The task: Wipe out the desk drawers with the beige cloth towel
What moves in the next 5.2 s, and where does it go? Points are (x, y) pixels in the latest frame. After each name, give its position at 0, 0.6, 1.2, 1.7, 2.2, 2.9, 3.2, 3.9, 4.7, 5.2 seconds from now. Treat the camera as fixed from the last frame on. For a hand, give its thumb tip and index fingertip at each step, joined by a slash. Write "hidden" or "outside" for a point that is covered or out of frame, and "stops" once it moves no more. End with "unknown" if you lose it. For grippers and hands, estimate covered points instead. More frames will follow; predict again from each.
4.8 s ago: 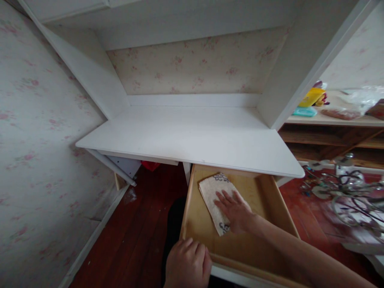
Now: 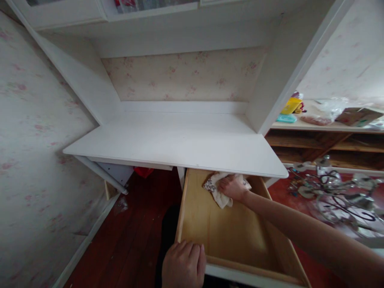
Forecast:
beige cloth towel: (224, 188) (253, 193) (289, 275) (200, 255) (213, 214) (192, 186) (190, 193) (232, 252) (261, 246) (282, 242)
white-fronted wooden desk drawer: (230, 224) (233, 226) (230, 224) (230, 221) (230, 223) (228, 225) (228, 224) (231, 223) (230, 211) (230, 206)
left hand: (198, 246)/(199, 259) (202, 249)/(200, 263) (201, 254)/(201, 268) (163, 237)/(168, 240) (172, 247)/(176, 258) (170, 245)/(176, 258) (171, 247)/(176, 259) (164, 249)/(166, 244) (182, 216)/(182, 215) (183, 211)/(183, 212)
right hand: (224, 188)/(224, 190) (254, 195)/(248, 193) outside/(275, 263) (218, 273)/(202, 266) (219, 207)/(214, 210) (191, 177)/(187, 170) (190, 190)/(181, 181) (231, 265)/(219, 257) unknown

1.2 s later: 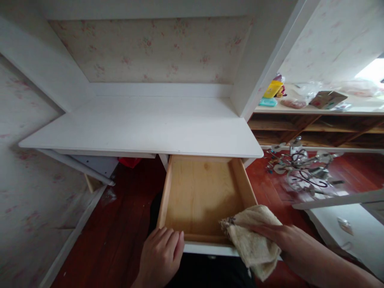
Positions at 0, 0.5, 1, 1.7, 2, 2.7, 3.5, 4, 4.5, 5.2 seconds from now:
beige cloth towel: (254, 238) (177, 234) (192, 196) (174, 173) (171, 179) (207, 228) (232, 220) (250, 214) (193, 200) (238, 193)
white-fronted wooden desk drawer: (208, 204) (208, 201) (208, 203) (206, 204) (207, 204) (208, 202) (209, 192) (208, 188) (211, 184) (196, 171)
left hand: (178, 233)/(178, 246) (141, 223)/(147, 225) (151, 231)/(156, 240) (149, 229)/(156, 240) (150, 231)/(156, 240) (142, 234)/(145, 229) (160, 202)/(162, 201) (161, 197)/(163, 198) (159, 185)/(163, 185) (190, 185)/(193, 186)
right hand: (280, 249)/(244, 231) (193, 247)/(179, 244) (198, 190)/(193, 193) (173, 164)/(169, 157) (171, 176)/(162, 168) (206, 239)/(196, 234) unknown

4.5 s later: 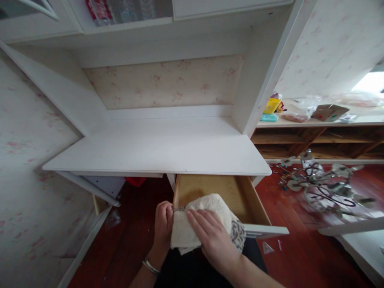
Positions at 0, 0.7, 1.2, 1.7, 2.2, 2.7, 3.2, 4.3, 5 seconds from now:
beige cloth towel: (204, 223) (249, 215) (249, 219) (247, 252) (230, 244) (223, 227) (226, 223) (223, 229) (243, 201)
white-fronted wooden desk drawer: (221, 205) (205, 191) (211, 183) stops
left hand: (169, 207)/(172, 207) (200, 206)/(202, 207) (206, 190)/(206, 187) (222, 242)/(225, 224) (226, 229)/(226, 235) (212, 205)/(216, 201) (218, 215)/(220, 210) (207, 192)/(215, 201) (168, 155)/(168, 152)
right hand: (201, 229)/(186, 213) (261, 199)/(254, 202) (266, 208)/(255, 208) (257, 260)/(247, 259) (269, 228)/(246, 195) (238, 231)/(228, 209) (244, 214)/(234, 204) (231, 212)/(222, 211) (251, 196)/(248, 192)

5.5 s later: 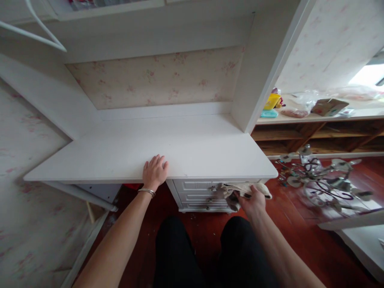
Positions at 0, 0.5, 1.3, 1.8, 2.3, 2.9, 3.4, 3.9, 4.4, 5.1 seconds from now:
beige cloth towel: (242, 193) (207, 190) (226, 198) (244, 190) (212, 153) (182, 151) stops
left hand: (166, 163)/(164, 157) (166, 163)/(165, 157) (166, 163)/(165, 157) (165, 164)/(164, 158) (164, 165)/(164, 159) (164, 165)/(164, 159) (158, 153)/(158, 146) (192, 144)/(187, 139) (152, 153)/(150, 150) (152, 155)/(152, 153)
right hand: (250, 186)/(249, 179) (214, 183)/(212, 176) (231, 192)/(232, 189) (252, 185)/(252, 179) (222, 151)/(217, 144) (202, 159)/(202, 155) (254, 156)/(256, 152) (255, 153)/(258, 150) (257, 152)/(260, 149) (262, 153)/(263, 159)

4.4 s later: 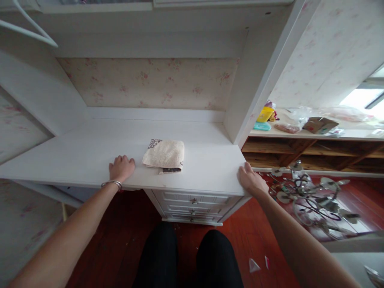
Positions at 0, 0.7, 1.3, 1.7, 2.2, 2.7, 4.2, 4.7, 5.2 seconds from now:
right hand: (241, 167)/(246, 163) (246, 168)/(248, 174) stops

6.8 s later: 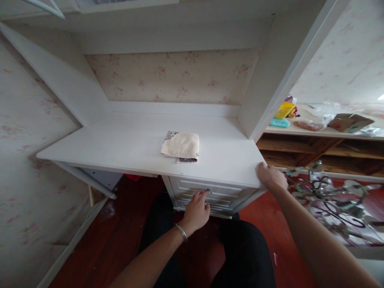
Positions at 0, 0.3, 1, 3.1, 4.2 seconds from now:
beige cloth towel: (181, 146) (181, 146) (181, 146) (190, 161) (190, 200)
white-fronted wooden desk drawer: (208, 189) (208, 187) (211, 199) hidden (215, 237)
left hand: (207, 205)/(209, 193) (211, 196)/(212, 191) (212, 218)/(214, 217) unknown
right hand: (262, 163)/(265, 170) (262, 164)/(264, 170) (263, 164)/(264, 170) (182, 183)/(184, 160) (184, 216)/(178, 198)

